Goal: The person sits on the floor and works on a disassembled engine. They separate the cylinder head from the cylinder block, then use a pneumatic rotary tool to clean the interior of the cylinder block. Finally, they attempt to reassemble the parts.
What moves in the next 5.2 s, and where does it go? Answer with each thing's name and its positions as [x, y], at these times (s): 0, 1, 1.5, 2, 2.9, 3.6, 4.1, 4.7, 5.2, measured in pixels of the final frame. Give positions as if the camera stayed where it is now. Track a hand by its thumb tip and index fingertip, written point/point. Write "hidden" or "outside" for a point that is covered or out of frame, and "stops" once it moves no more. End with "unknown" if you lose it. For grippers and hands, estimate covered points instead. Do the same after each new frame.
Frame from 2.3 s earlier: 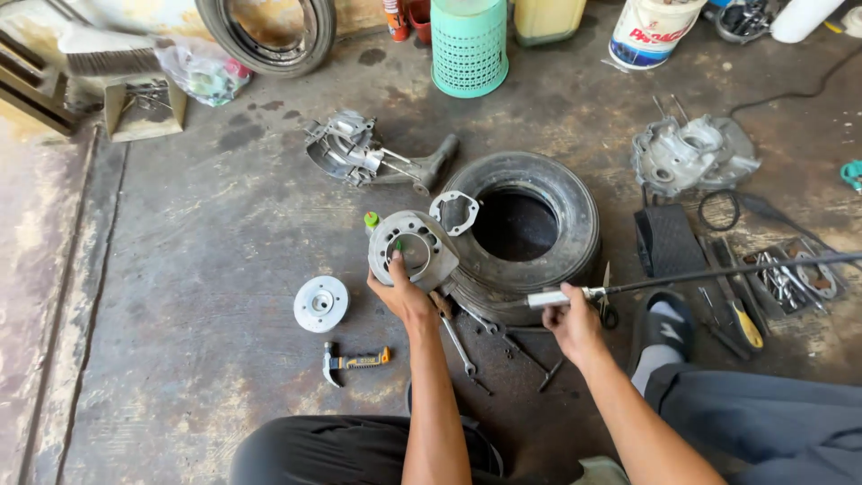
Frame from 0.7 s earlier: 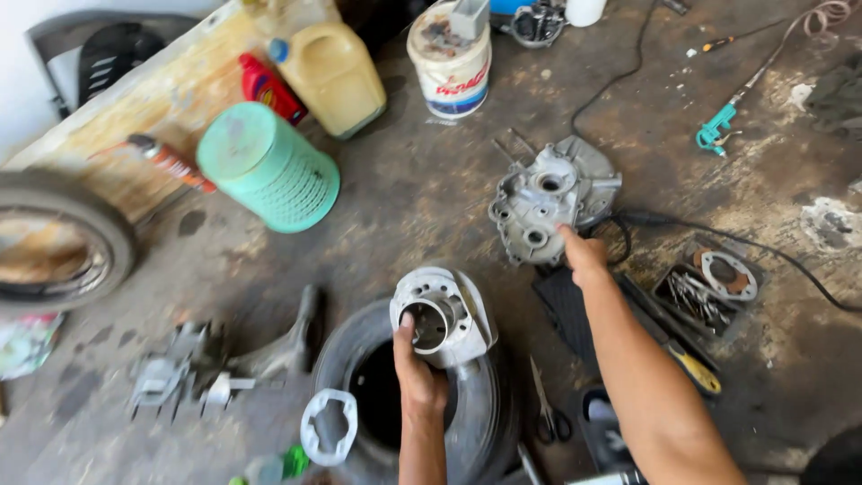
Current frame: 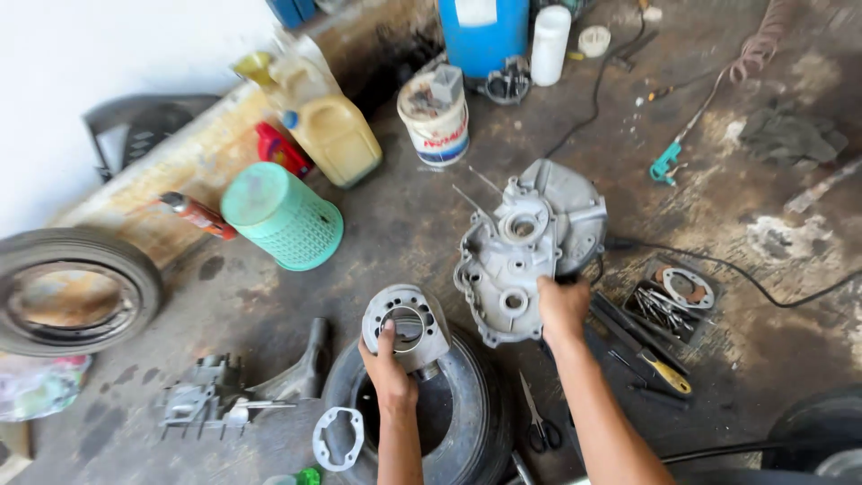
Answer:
finned metal cylinder block: [404, 327] [345, 424] [334, 417] [327, 403] [317, 422] [321, 432] [320, 437] [332, 439] outside
silver crankcase half with studs: [528, 252] [554, 478] outside outside outside outside outside outside outside
left hand: [386, 331]/[376, 321] [342, 442]/[299, 426] [334, 438]/[291, 424] [334, 422]/[287, 414] [331, 440]/[269, 441] [339, 446]/[268, 446] [342, 461]/[268, 460] [368, 463]/[284, 447] outside
right hand: [544, 282]/[553, 271] outside/[660, 469] outside outside outside outside outside outside outside

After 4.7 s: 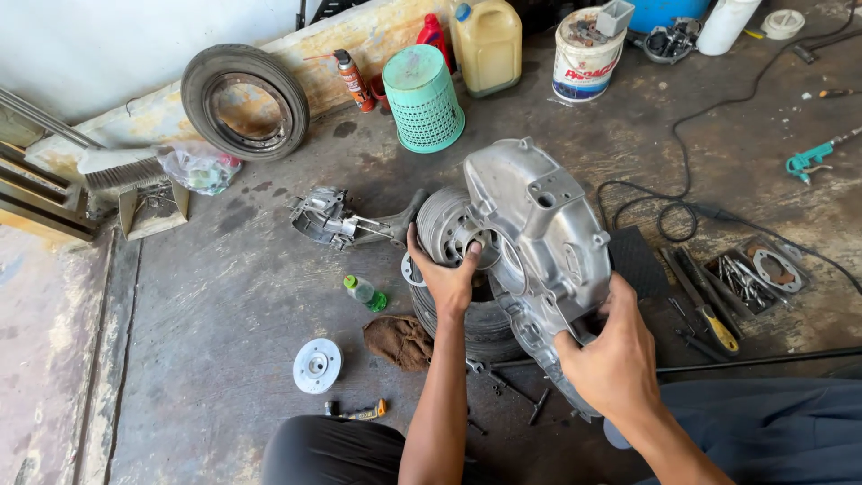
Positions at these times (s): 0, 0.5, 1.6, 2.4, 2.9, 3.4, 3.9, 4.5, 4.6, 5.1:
finned metal cylinder block: [453, 229] [424, 229] [411, 235] [411, 234] [419, 236] [418, 242] [413, 239] [419, 236] [423, 234] [439, 238]
silver crankcase half with studs: [537, 256] [565, 254] [578, 257] [582, 251] [562, 256] [556, 260] [563, 260] [583, 257] [585, 257] [597, 267]
left hand: [476, 248]/[413, 227] [471, 256]/[379, 236] [468, 268]/[362, 251] [467, 266]/[360, 249] [462, 255]/[367, 239] [459, 248]/[368, 248] [461, 243]/[364, 246] [436, 243]/[366, 239] [443, 248]/[375, 239] [447, 254]/[401, 243]
right hand: [559, 329]/[608, 275] [606, 353]/[644, 286] [625, 376]/[671, 308] [627, 369]/[658, 303] [621, 363]/[629, 254] [615, 318]/[600, 228] [629, 305]/[600, 233] [653, 302]/[624, 233] [655, 304]/[629, 238] [662, 315]/[648, 229]

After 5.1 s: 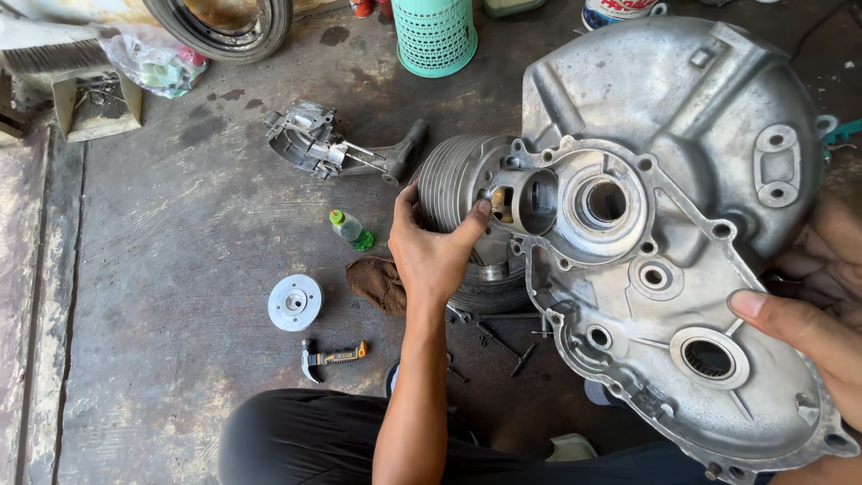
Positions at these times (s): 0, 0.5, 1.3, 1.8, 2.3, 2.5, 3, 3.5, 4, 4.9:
finned metal cylinder block: [471, 187] [478, 191] [482, 197] [468, 201] [459, 204] [450, 204] [472, 217] stops
silver crankcase half with studs: [671, 242] [670, 255] [646, 256] [601, 243] [617, 248] [655, 245] [744, 234] [737, 236] [726, 235] [723, 235]
left hand: [483, 208]/[423, 188] [478, 205]/[428, 187] [472, 206]/[434, 191] [459, 194]/[424, 188] [441, 191]/[414, 189] [433, 192]/[404, 191] [429, 208]/[439, 189] [427, 210]/[459, 198] stops
right hand: [752, 310]/[748, 204] [735, 302]/[742, 175] [688, 307]/[699, 192] [619, 331]/[698, 203] [651, 342]/[702, 201] [696, 366]/[734, 217] [738, 324]/[812, 208] [731, 312]/[813, 199] [722, 310]/[798, 197] [718, 308]/[795, 198]

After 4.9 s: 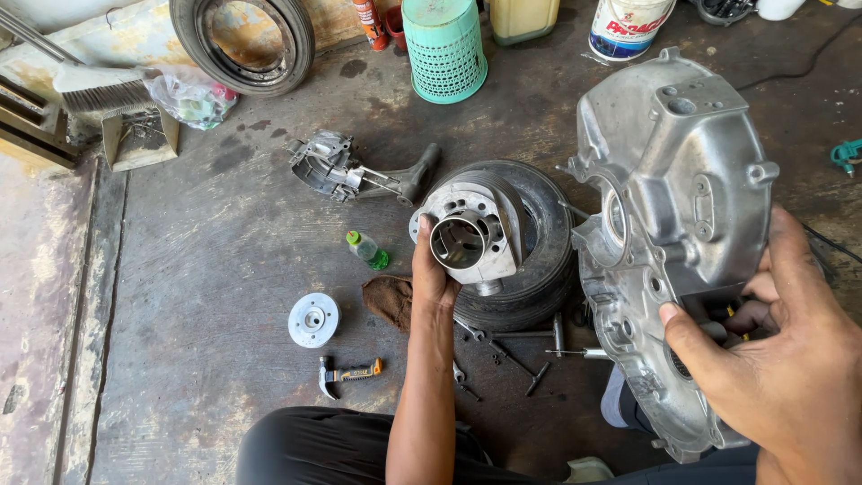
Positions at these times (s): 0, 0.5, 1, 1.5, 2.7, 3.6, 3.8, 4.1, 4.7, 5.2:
finned metal cylinder block: [470, 232] [466, 232] [459, 223] [451, 220] [489, 229] [493, 232] [498, 231] [496, 241] [482, 251] [476, 251]
silver crankcase half with studs: [671, 245] [652, 243] [629, 185] [645, 88] [585, 141] [575, 153] stops
silver rotary tool with black hose: [597, 353] [597, 353] [597, 353] [597, 353] [597, 353] [597, 353] [597, 353] [613, 369] [630, 334] [686, 248]
left hand: [421, 222]/[455, 213] [416, 222]/[451, 211] [415, 215]/[430, 205] [407, 215]/[426, 203] [454, 213]/[471, 213] [462, 212]/[455, 217] [468, 214]/[458, 218] [461, 235]/[464, 227] [440, 263]/[442, 235] [433, 253]/[435, 228]
right hand: [676, 314]/[738, 210] [670, 312]/[724, 203] [669, 250]/[712, 131] [695, 131]/[713, 67] [615, 182]/[614, 173] [600, 205]/[616, 197] [594, 254]/[585, 259] [576, 354]/[577, 383] [609, 330]/[593, 346] [654, 248]/[643, 238]

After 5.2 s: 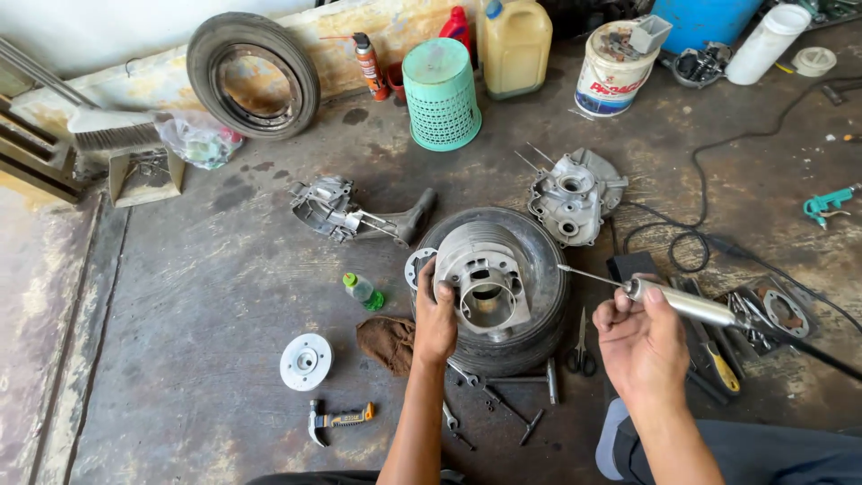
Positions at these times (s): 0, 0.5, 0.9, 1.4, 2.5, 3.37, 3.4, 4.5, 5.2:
finned metal cylinder block: [482, 283] [482, 292] [489, 304] [486, 339] [487, 311] [480, 310] [481, 309] [482, 304] [481, 301]
silver rotary tool with black hose: [684, 304] [635, 320] [570, 324] [534, 363] [525, 320] [511, 314] [512, 314] [489, 310] [487, 318]
left hand: [443, 285]/[442, 258] [463, 322]/[434, 272] [483, 347]/[448, 297] [450, 301]/[466, 301] [443, 287]/[459, 292] [437, 292]/[452, 292] [437, 289]/[452, 293] [441, 281]/[455, 290] [440, 280]/[454, 290]
right hand: [651, 290]/[641, 279] [594, 310]/[602, 275] [545, 305]/[562, 272] [520, 329]/[533, 303] [520, 350]/[523, 319] [514, 347]/[521, 315] [514, 347]/[522, 314] [495, 338]/[505, 317] [496, 346]/[506, 319]

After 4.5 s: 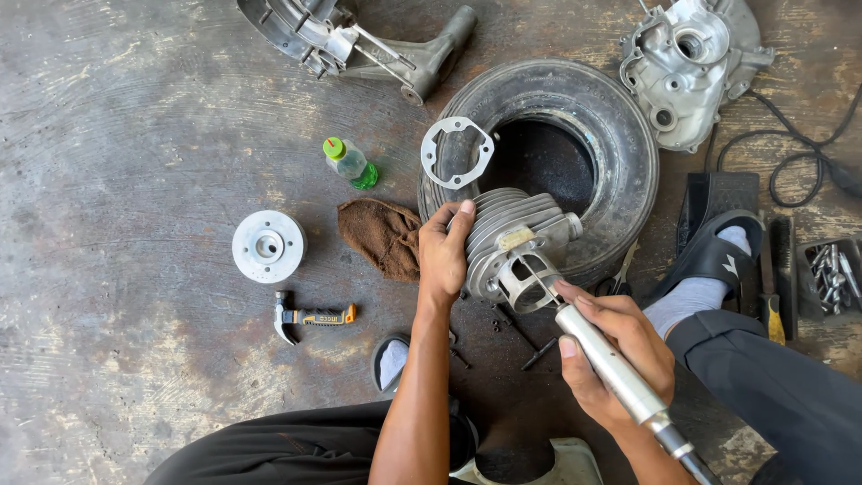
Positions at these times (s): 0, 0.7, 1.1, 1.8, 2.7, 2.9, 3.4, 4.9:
silver rotary tool with black hose: [610, 364] [600, 363] [592, 361] stops
right hand: [559, 338]/[579, 309] [553, 341]/[575, 305] [547, 339]/[569, 300] [545, 339]/[565, 299] [545, 339]/[563, 299] stops

